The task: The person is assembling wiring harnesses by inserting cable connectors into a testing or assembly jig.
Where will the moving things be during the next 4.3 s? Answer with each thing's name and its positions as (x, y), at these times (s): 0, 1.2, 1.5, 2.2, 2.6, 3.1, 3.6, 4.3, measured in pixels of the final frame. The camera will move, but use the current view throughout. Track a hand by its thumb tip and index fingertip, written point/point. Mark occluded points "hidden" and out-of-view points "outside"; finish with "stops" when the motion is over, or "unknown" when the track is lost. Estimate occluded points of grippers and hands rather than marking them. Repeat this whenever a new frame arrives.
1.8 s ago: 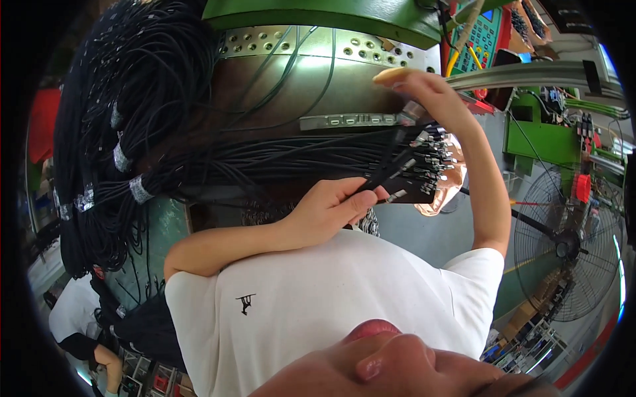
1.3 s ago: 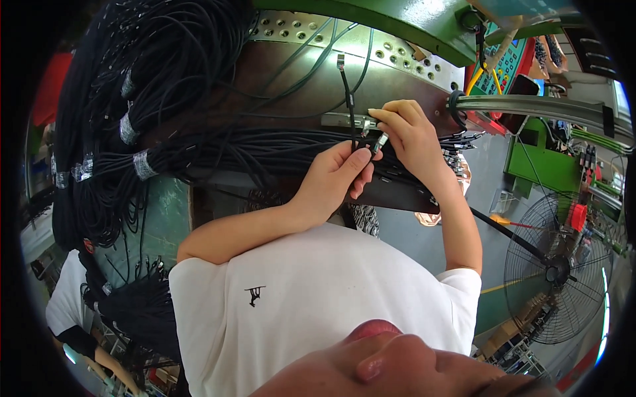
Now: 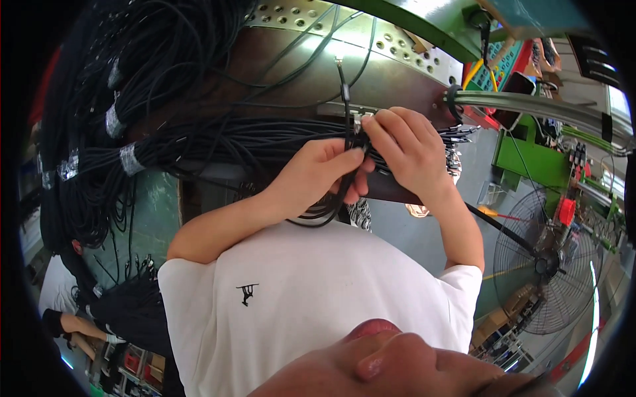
slotted metal jig bar: (362, 112) (373, 120) (371, 117) (377, 121) (376, 121) (373, 114) (375, 119) (375, 119)
bunch of four black cables: (349, 169) (358, 186) (354, 190) (370, 191) (391, 194) (370, 190) stops
bunch of four black cables: (310, 60) (310, 60) (310, 60) (310, 60) (310, 60) (310, 60) (353, 33) (329, 57)
left hand: (356, 152)/(366, 167) (367, 189)/(367, 197) (351, 190)/(369, 205) (386, 204)/(376, 227) (407, 195)/(399, 219) (320, 35)/(323, 43) (371, 4)/(384, 22) (330, 36)/(318, 62)
right hand: (378, 141)/(374, 124) (400, 151)/(400, 134) (387, 127)/(400, 123) (408, 127)/(411, 117) (430, 129)/(430, 121) (413, 126)/(413, 122) (431, 63)/(425, 53) (402, 30)/(405, 26)

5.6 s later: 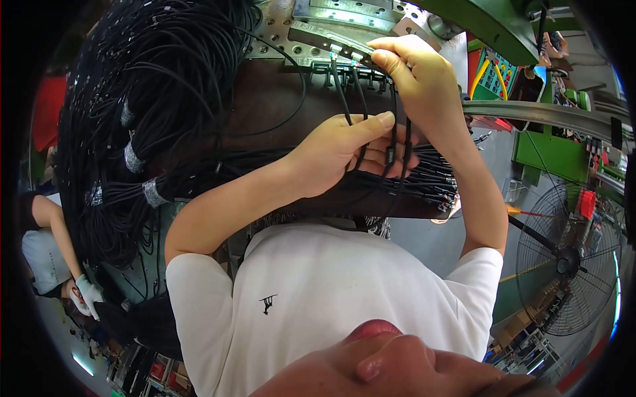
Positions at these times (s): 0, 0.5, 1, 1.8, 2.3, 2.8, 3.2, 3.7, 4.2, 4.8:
bunch of four black cables: (376, 144) (326, 53) (334, 83) (346, 85) (345, 90) (344, 89) (345, 89) (344, 85) (320, 77) (320, 77)
left hand: (392, 107)/(410, 141) outside/(361, 6) (325, 6)/(324, 6) (316, 13)/outside (309, 10)/(309, 3) unknown
right hand: (376, 52)/(375, 47) (380, 7)/outside (387, 19)/(375, 2) (385, 23)/(395, 16) (376, 26)/(384, 15) (390, 28)/(396, 21) (394, 27)/(398, 19) (383, 22)/(394, 17) (418, 213)/(427, 201) (407, 201)/(414, 190)

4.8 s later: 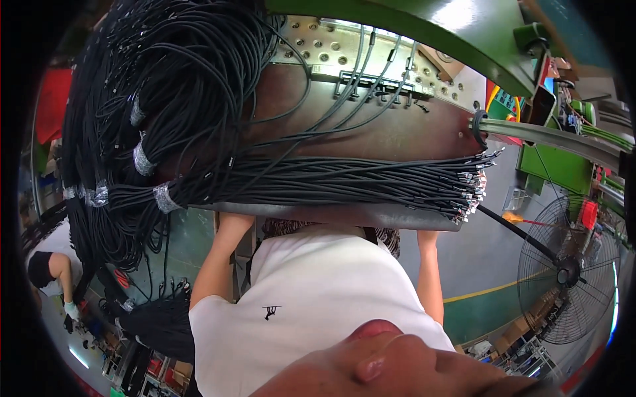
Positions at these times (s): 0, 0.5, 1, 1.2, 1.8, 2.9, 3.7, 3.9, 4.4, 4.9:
slotted metal jig bar: (372, 81) (372, 81) (372, 81) (391, 112) (399, 119) (399, 119) (384, 127) (386, 128) (381, 134) (380, 130)
bunch of four black cables: hidden hidden hidden hidden hidden (395, 183) (369, 173) (372, 175) (369, 175) (350, 180)
black plastic molding runner: (374, 91) (374, 91) (379, 103) (407, 79) hidden hidden hidden hidden hidden hidden
large tied bundle of black cables: (328, 182) (328, 182) (328, 182) (328, 182) (344, 154) (307, 159) stops
left hand: (254, 196)/(251, 179) (319, 269)/(334, 241) (339, 143)/(312, 107) (357, 122)/(349, 96) (257, 144)/(256, 117) (371, 217)/(362, 197) (379, 177)/(391, 186) (380, 181)/(390, 187) (375, 181)/(384, 182) (352, 166)/(370, 169)
right hand: (416, 210)/(424, 200) (504, 185)/(512, 174) (398, 118)/(409, 90) (414, 90)/(427, 93) (413, 197)/(439, 148) (463, 183)/(468, 174) (400, 135)/(402, 122) (401, 135)/(402, 121) (392, 150)/(388, 143) (396, 140)/(385, 128)

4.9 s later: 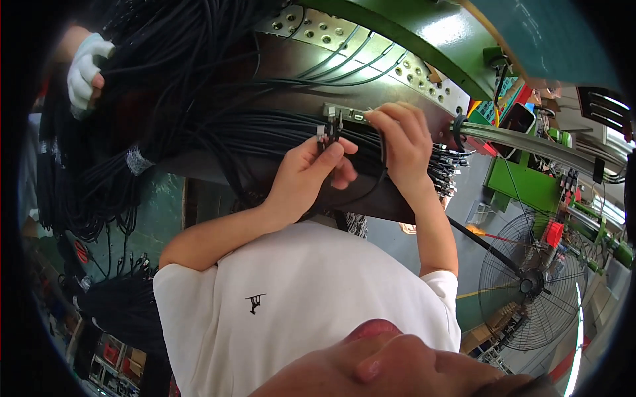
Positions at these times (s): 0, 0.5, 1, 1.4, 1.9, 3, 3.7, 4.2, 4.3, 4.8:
slotted metal jig bar: hidden hidden hidden hidden hidden hidden hidden (408, 29) (420, 27) (365, 62)
bunch of four black cables: (336, 71) (336, 71) (336, 71) (336, 71) (336, 71) (336, 71) (371, 60) (377, 63) (383, 89) (132, 31)
bunch of four black cables: (330, 164) (332, 178) (337, 184) (350, 191) (366, 193) (373, 191) stops
black plastic molding runner: hidden hidden hidden hidden hidden hidden hidden hidden (404, 30) (360, 72)
left hand: (338, 145)/(353, 152) (343, 143)/(361, 157) (344, 133)/(364, 141) (356, 141)/(368, 159) (380, 154)/(373, 177) (348, 28)/(347, 25) (404, 31)/(409, 51) (394, 35)/(405, 61) (390, 53)/(404, 80) (105, 11)/(127, 27)
right hand: (381, 130)/(374, 115) (367, 137)/(359, 120) (385, 129)/(386, 121) (383, 131)/(385, 121) (401, 133)/(404, 127) (412, 136)/(414, 130) (431, 23)/(432, 27) (439, 29)/(449, 26) (427, 30)/(437, 26) (390, 88)/(399, 66)

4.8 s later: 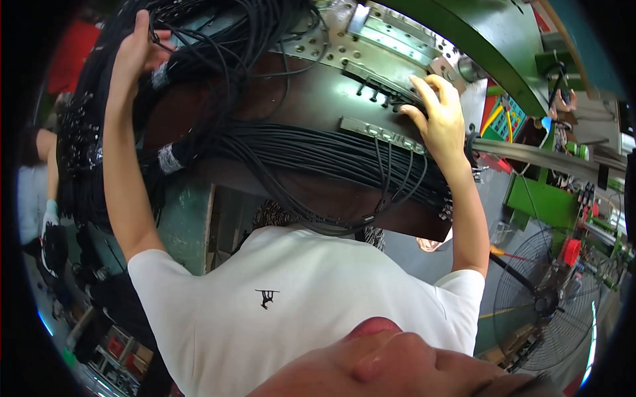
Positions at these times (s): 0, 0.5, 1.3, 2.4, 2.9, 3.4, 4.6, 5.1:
slotted metal jig bar: (386, 84) (397, 85) (397, 85) (397, 85) (397, 85) (397, 85) (390, 88) (388, 137)
slotted metal jig bar: (384, 135) (403, 54) hidden hidden hidden hidden hidden hidden
bunch of four black cables: (386, 203) (391, 135) (378, 102) (364, 111) stops
bunch of four black cables: hidden hidden hidden hidden hidden hidden (412, 176) (400, 196)
black plastic molding runner: (381, 94) (394, 99) (394, 99) (394, 99) (394, 99) (394, 99) hidden hidden
left hand: (148, 19)/(169, 37) (407, 120)/(406, 152) (392, 34)/(394, 27) (263, 225)/(269, 210) (258, 182)/(257, 173) (269, 203)/(270, 189) (410, 188)/(394, 179) (404, 205)/(406, 217)
right hand: (408, 109)/(416, 89) (417, 74)/(415, 63) (423, 57)/(425, 48) (465, 235)/(476, 230) (407, 227)/(411, 221) (410, 236)/(419, 230) (393, 94)/(398, 80) (402, 137)/(395, 125)

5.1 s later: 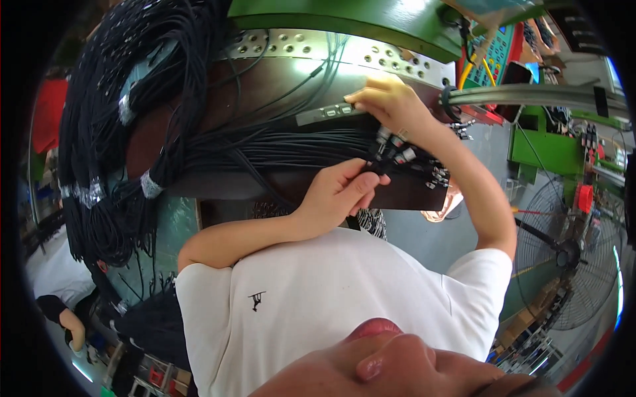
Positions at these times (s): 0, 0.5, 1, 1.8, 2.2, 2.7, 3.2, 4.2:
bunch of four black cables: (372, 169) (341, 149) (318, 165) (325, 174) (322, 177) (341, 186) (339, 177) (364, 171)
left hand: (378, 178)/(385, 189) (351, 152)/(357, 149) (322, 150)/(337, 156) (333, 152)/(347, 167) (312, 143)/(335, 141) (346, 162)/(364, 181) (323, 136)/(367, 148) (381, 119)/(389, 150)
right hand: (364, 106)/(352, 96) (361, 128)/(359, 100) (369, 116)/(365, 107) (352, 119)/(344, 109) (365, 116)/(361, 111) (369, 134)/(369, 123) (386, 121)/(381, 113) (393, 128)/(399, 115)

